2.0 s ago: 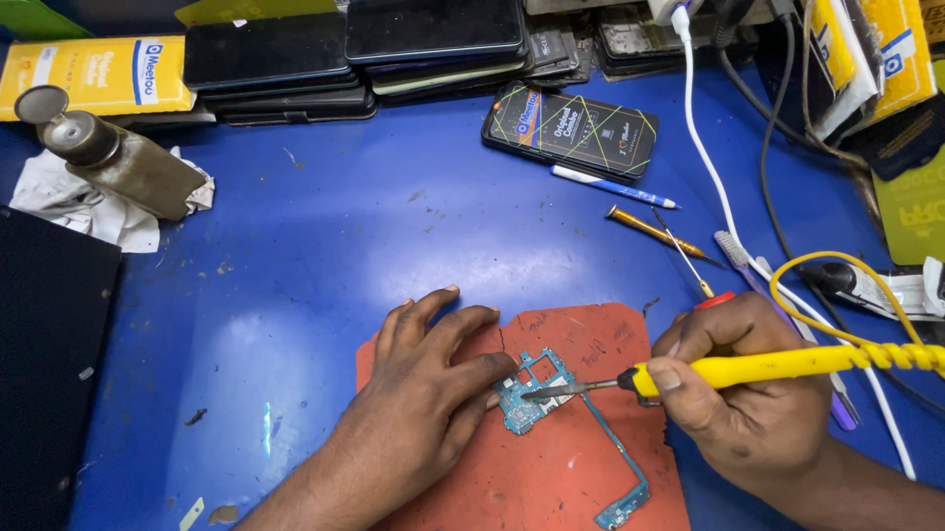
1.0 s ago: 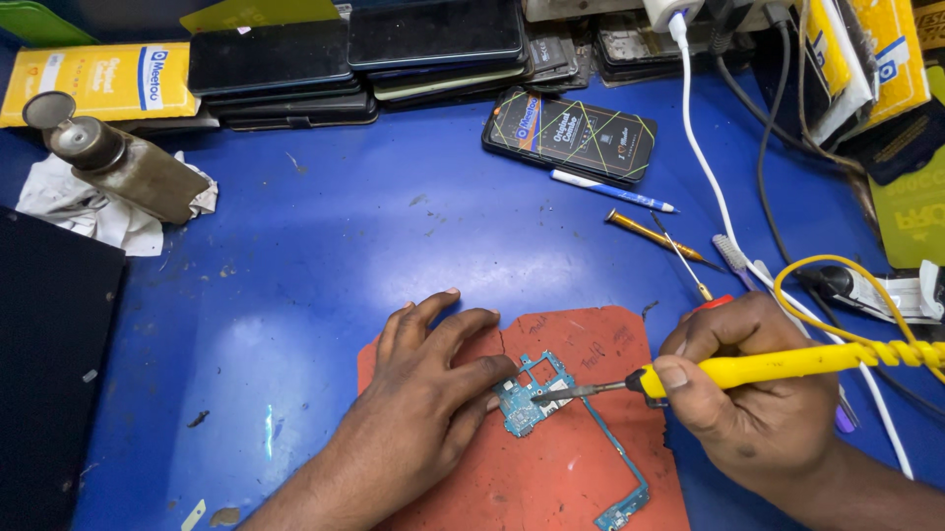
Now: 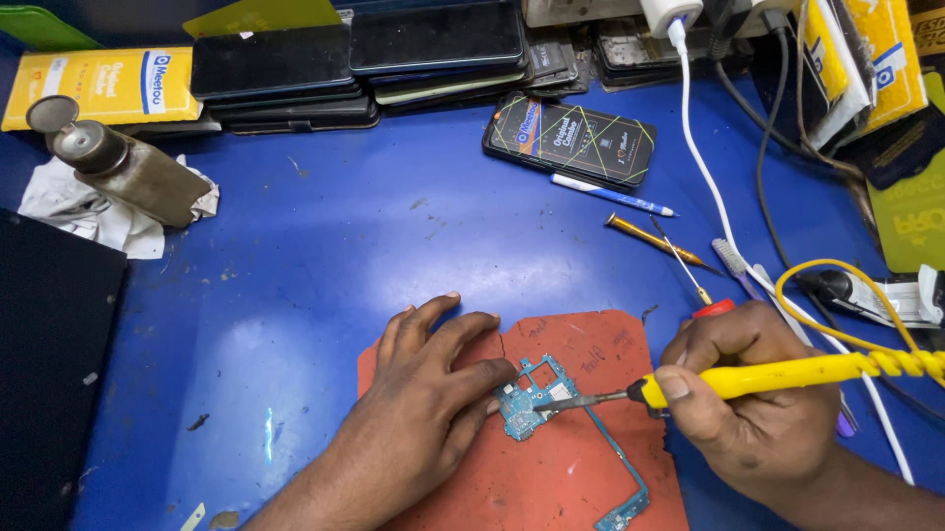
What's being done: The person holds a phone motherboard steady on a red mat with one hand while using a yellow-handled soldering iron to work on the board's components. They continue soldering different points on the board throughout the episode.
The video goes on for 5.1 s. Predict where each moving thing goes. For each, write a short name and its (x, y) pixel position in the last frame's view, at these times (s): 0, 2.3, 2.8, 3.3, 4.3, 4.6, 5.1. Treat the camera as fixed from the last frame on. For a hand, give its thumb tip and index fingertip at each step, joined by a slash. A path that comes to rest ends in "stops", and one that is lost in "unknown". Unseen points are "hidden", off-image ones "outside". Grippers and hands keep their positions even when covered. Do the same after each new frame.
yellow-handled soldering iron: (729, 382) (677, 343) (691, 343) (730, 372) (734, 383) stops
right hand: (670, 372)/(699, 366) (616, 347)/(645, 347) (625, 345)/(657, 345) (665, 357)/(701, 362) (668, 367)/(702, 364) stops

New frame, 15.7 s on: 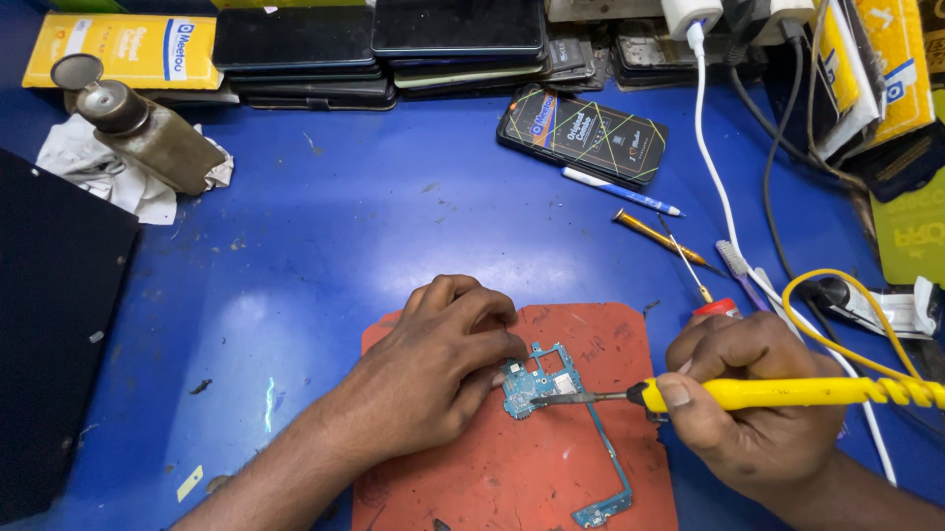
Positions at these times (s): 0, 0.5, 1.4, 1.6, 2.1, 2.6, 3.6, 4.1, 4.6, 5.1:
right hand: (670, 373)/(705, 370) (662, 378)/(696, 375) (659, 379)/(691, 375) (659, 378)/(693, 371) (658, 377)/(692, 370) (658, 374)/(692, 368) (651, 379)/(683, 373) (648, 385)/(676, 378) (653, 386)/(685, 380) (654, 388)/(684, 381)

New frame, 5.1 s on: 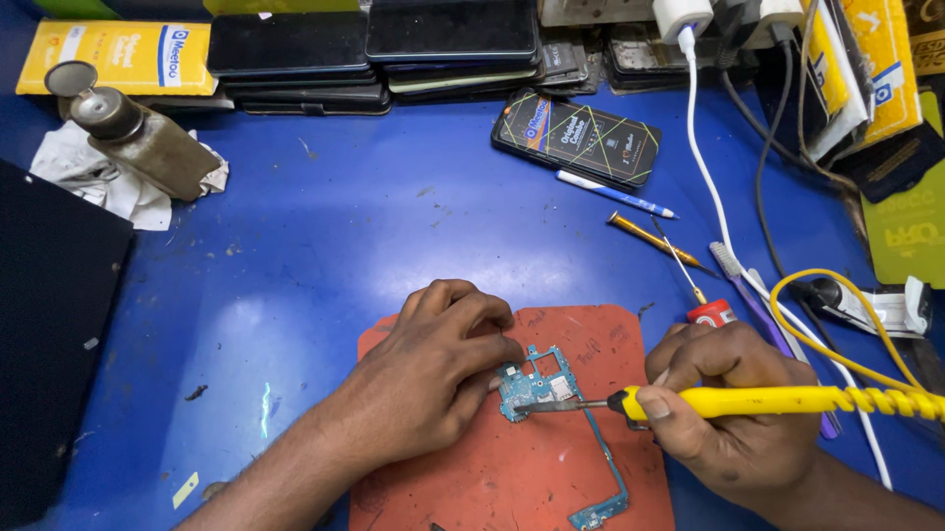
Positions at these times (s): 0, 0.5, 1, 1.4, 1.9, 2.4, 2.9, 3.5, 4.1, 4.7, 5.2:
right hand: (650, 389)/(679, 382) (643, 389)/(671, 382) (641, 392)/(668, 381) (641, 393)/(670, 382) (642, 394)/(669, 382) (652, 387)/(686, 383) (662, 378)/(694, 374) (659, 375)/(694, 370) (657, 375)/(690, 372) stops

